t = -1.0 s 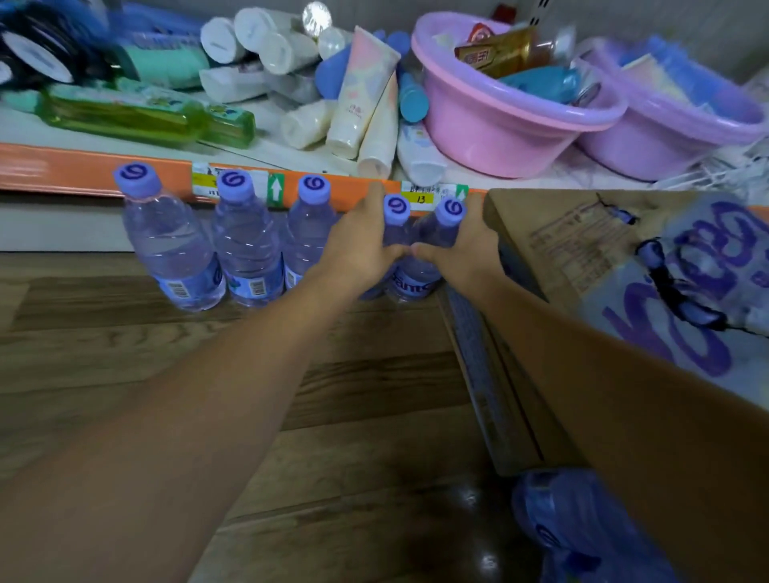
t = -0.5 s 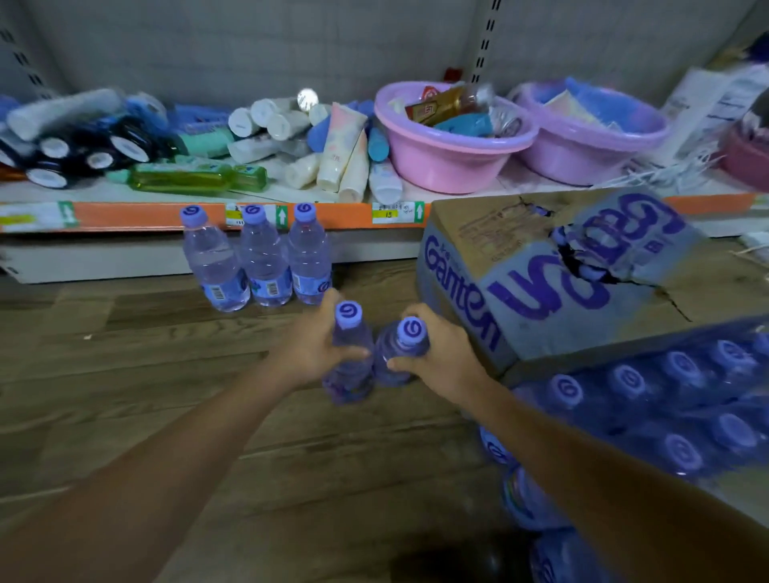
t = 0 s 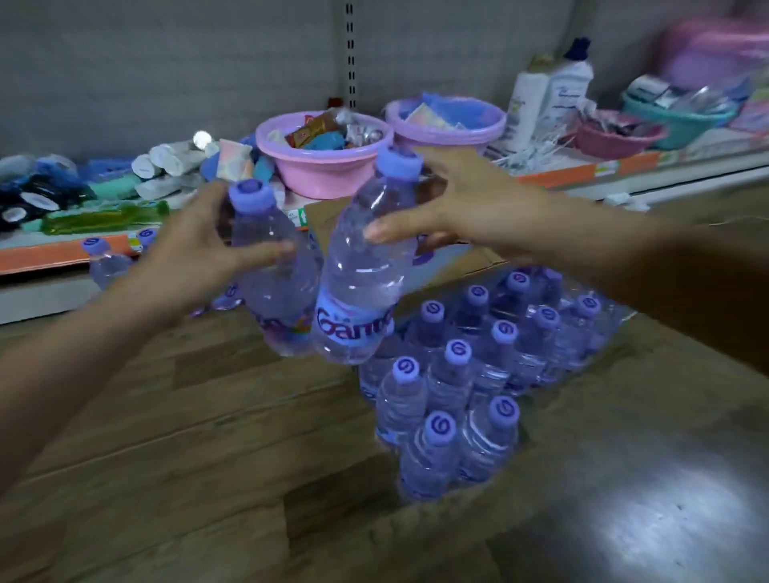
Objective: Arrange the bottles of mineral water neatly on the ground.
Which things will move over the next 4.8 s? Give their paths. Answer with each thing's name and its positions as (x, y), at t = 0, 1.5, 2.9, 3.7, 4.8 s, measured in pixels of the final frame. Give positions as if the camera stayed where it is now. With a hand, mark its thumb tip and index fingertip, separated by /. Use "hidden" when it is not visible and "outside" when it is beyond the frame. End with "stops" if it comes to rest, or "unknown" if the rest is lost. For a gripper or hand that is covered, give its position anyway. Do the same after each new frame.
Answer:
water bottle with purple cap: (151, 244) (151, 244) (165, 272) (237, 325) (636, 383)
water bottle with purple cap: (226, 295) (226, 295) (219, 272) (348, 304) (641, 358)
water bottle with purple cap: (276, 274) (526, 414) hidden hidden (528, 420)
water bottle with purple cap: (365, 262) (550, 394) hidden hidden (542, 414)
left hand: (306, 251)/(281, 209) (579, 395)/(542, 359) (171, 261)/(154, 243) (254, 314)/(257, 285) (635, 378)/(622, 352)
right hand: (365, 240)/(358, 197) (575, 375)/(579, 332) (182, 264)/(204, 242) (313, 272)/(358, 272) (651, 337)/(668, 323)

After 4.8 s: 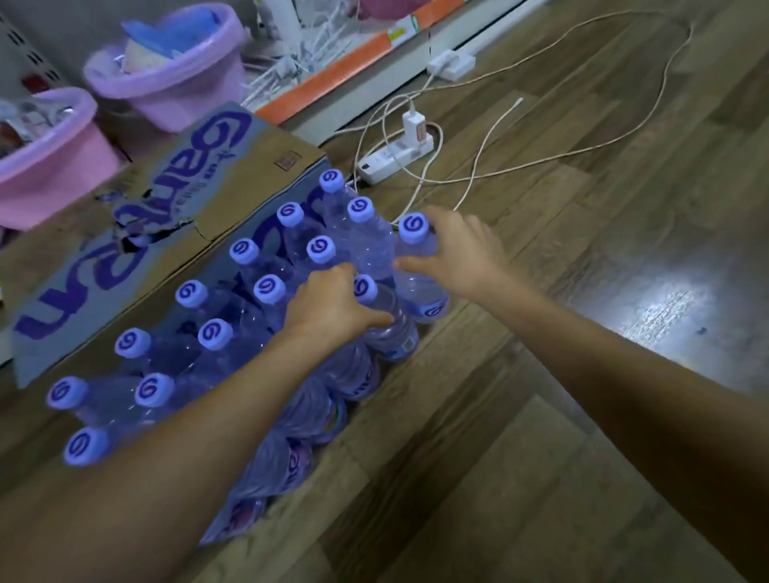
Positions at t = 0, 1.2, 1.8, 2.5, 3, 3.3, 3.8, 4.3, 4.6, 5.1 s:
water bottle with purple cap: outside outside outside outside outside outside outside (242, 581) (222, 569) (227, 569)
water bottle with purple cap: (386, 322) hidden hidden (380, 298) stops
left hand: (392, 313)/(353, 296) outside outside outside outside outside outside outside/(195, 572) outside outside
right hand: (394, 257)/(417, 228) outside outside outside (161, 502)/(162, 425) (192, 483)/(189, 425) (196, 436)/(190, 382) (282, 485)/(260, 435) (283, 520)/(262, 462) (350, 513)/(321, 462)

